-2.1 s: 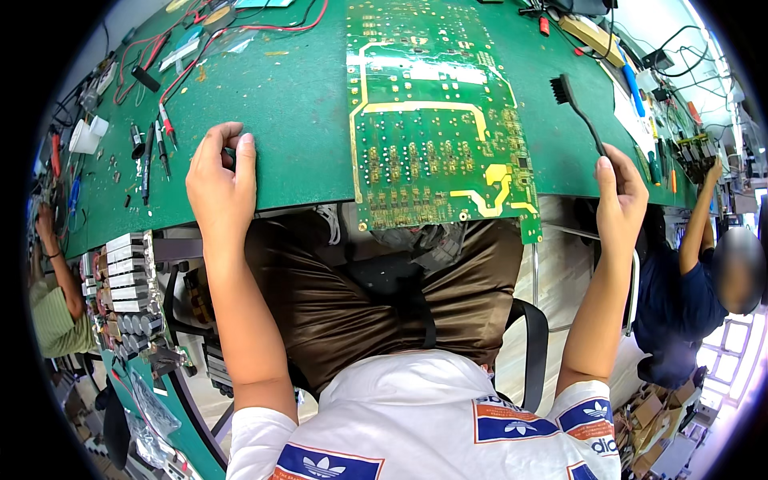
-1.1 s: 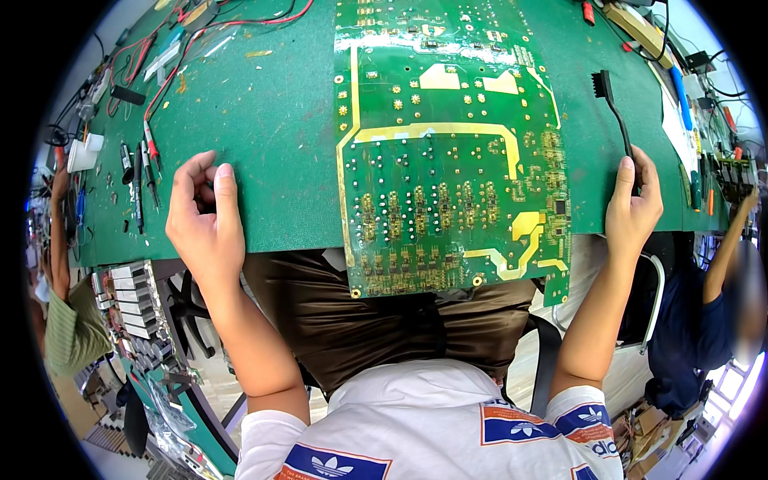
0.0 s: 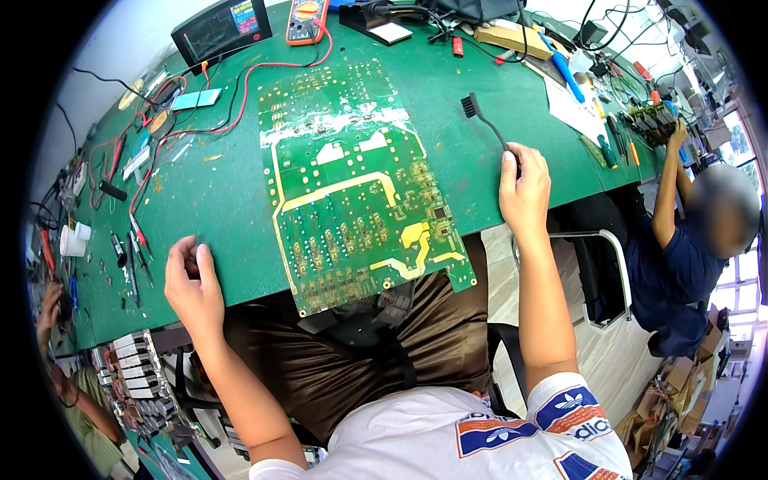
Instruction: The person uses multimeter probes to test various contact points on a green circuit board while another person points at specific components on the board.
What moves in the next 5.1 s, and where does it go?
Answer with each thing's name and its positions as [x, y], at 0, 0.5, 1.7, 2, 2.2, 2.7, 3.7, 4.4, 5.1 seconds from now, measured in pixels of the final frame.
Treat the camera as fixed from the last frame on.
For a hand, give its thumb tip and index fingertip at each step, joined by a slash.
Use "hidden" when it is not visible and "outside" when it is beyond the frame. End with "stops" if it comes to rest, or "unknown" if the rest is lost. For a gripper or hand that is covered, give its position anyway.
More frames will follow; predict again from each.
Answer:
black cleaning brush: [492, 127] [493, 126] [493, 126] [506, 106] [486, 72] [444, 70] stops
black multimeter probe: [139, 253] [139, 253] [139, 253] [139, 253] [139, 253] [139, 253] hidden hidden [143, 270]
left hand: [199, 247]/[191, 240] [200, 248]/[191, 239] [203, 247]/[196, 240] [204, 247]/[196, 240] [203, 249]/[195, 244] [202, 256]/[193, 252] [147, 240]/[139, 249] [137, 243]/[127, 248] [143, 252]/[135, 262]
right hand: [509, 154]/[510, 147] [510, 153]/[510, 147] [510, 153]/[512, 145] [527, 135]/[527, 125] [510, 94]/[508, 88] [467, 78]/[467, 71] [474, 71]/[478, 65] stops

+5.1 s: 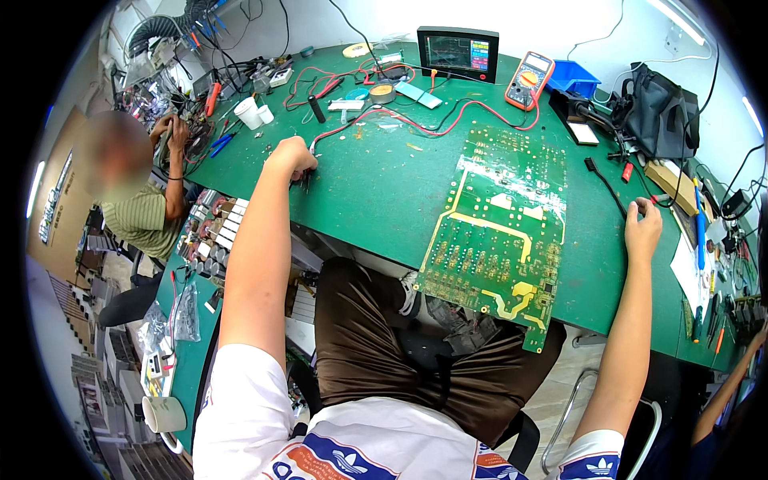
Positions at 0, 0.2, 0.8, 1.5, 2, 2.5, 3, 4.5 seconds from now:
red multimeter probe: [311, 152] [307, 145] [303, 72] [319, 74] [338, 77] [372, 70] [482, 59] [577, 84]
black multimeter probe: [306, 178] [302, 171] [318, 95] [329, 66] [345, 70] [384, 68] [482, 70] [510, 48]
left hand: [312, 167]/[300, 168] [310, 152]/[297, 155] [308, 67]/[313, 74] [315, 62]/[346, 64] [334, 67]/[365, 63] [380, 72]/[405, 70] [479, 80]/[491, 88] [502, 65]/[502, 55]
right hand: [634, 204]/[639, 201] [633, 204]/[638, 201] [635, 204]/[639, 202] [635, 205]/[639, 203] [637, 206]/[641, 204] [636, 206]/[641, 204] [631, 153]/[632, 137] [582, 94]/[572, 88]

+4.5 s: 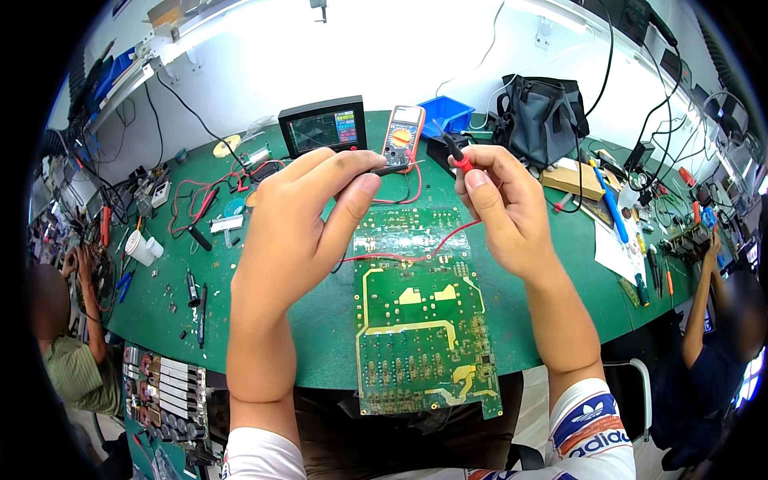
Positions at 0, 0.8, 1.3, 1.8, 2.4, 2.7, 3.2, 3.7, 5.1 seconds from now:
red multimeter probe: [461, 160] [472, 193] [471, 196] [470, 200] [471, 192] stops
black multimeter probe: [377, 172] [368, 205] [372, 204] [374, 202] [375, 198] stops
left hand: [371, 180]/[369, 162] [361, 208]/[359, 188] [362, 206]/[361, 185] [363, 205]/[362, 186] [370, 201]/[365, 184] [368, 203]/[363, 184] [371, 200]/[362, 184] stops
right hand: [469, 175]/[455, 165] [474, 199]/[461, 186] [473, 198]/[461, 189] [473, 198]/[459, 191] [464, 200]/[461, 185] [463, 201]/[462, 182] [463, 200]/[464, 181] [461, 201]/[463, 180] [457, 204]/[457, 186]

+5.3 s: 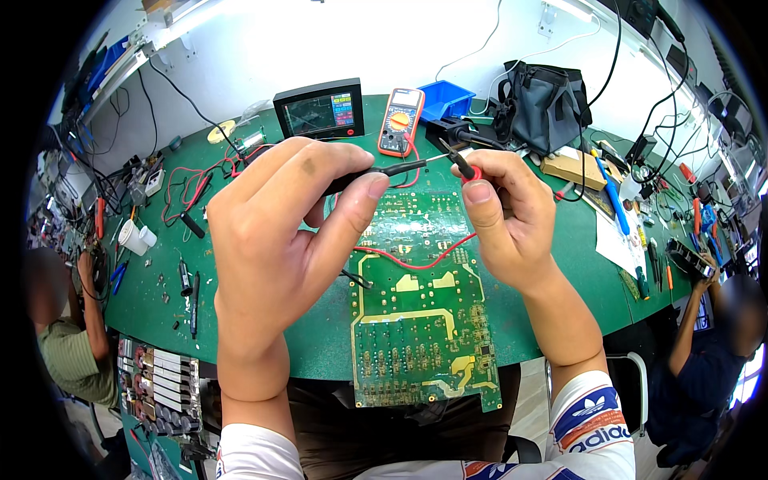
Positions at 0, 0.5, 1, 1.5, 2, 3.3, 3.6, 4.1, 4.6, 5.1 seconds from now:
red multimeter probe: [472, 174] [471, 175] [468, 176] [471, 174] [470, 177] [468, 176] [465, 180] [454, 190] [455, 185] [448, 189]
black multimeter probe: [374, 172] [375, 173] [374, 173] [372, 170] [376, 174] [375, 170] [374, 170] [377, 172] [370, 163] [358, 146]
right hand: [461, 187]/[460, 168] [466, 183]/[457, 167] [462, 184]/[454, 170] [469, 180]/[452, 168] [473, 180]/[452, 167] [466, 180]/[451, 172] [468, 181]/[449, 178] [464, 186]/[435, 183] [458, 188]/[439, 181] [441, 200]/[441, 182]

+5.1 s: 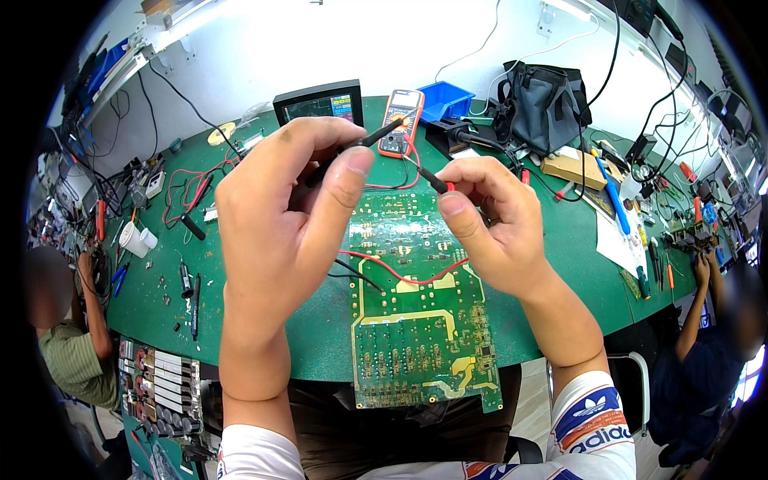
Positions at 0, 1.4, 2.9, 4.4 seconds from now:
red multimeter probe: [446, 190] [448, 192] [461, 154] [124, 122]
black multimeter probe: [355, 146] [333, 168] [434, 152] [118, 142]
left hand: [362, 155]/[347, 139] [350, 179]/[341, 171] [436, 180]/[422, 163] [133, 144]/[128, 141]
right hand: [439, 200]/[440, 182] [426, 205]/[440, 179] [450, 180]/[454, 151] [421, 124]/[412, 120]

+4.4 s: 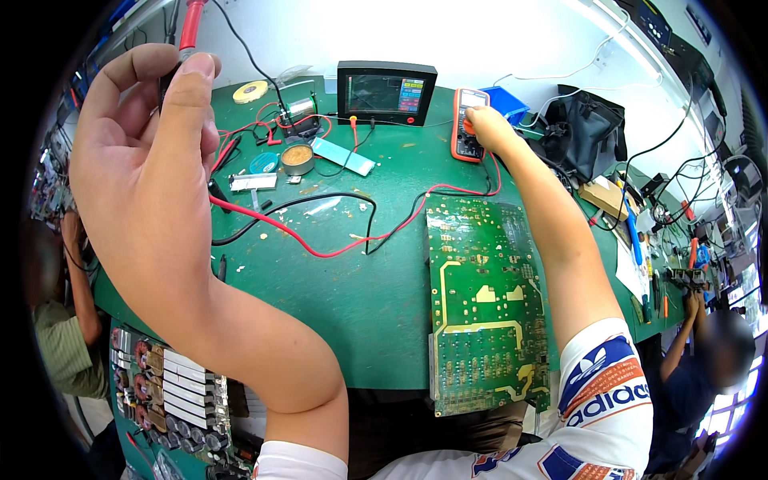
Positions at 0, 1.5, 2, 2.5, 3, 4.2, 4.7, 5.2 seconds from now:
red multimeter probe: [192, 22] [232, 12] [237, 11] [253, 4] [518, 103] hidden [752, 256] [757, 270]
black multimeter probe: [169, 54] [207, 27] [212, 23] [227, 16] [486, 119] hidden hidden hidden
left hand: [201, 62]/[185, 58] [248, 47]/[222, 50] [252, 45]/[226, 52] [266, 44]/[238, 47] [503, 144]/[489, 127] unknown
right hand: [479, 126]/[471, 120] [469, 121]/[476, 124] [471, 126]/[469, 123] [470, 128]/[465, 123] [535, 149]/[540, 119] unknown

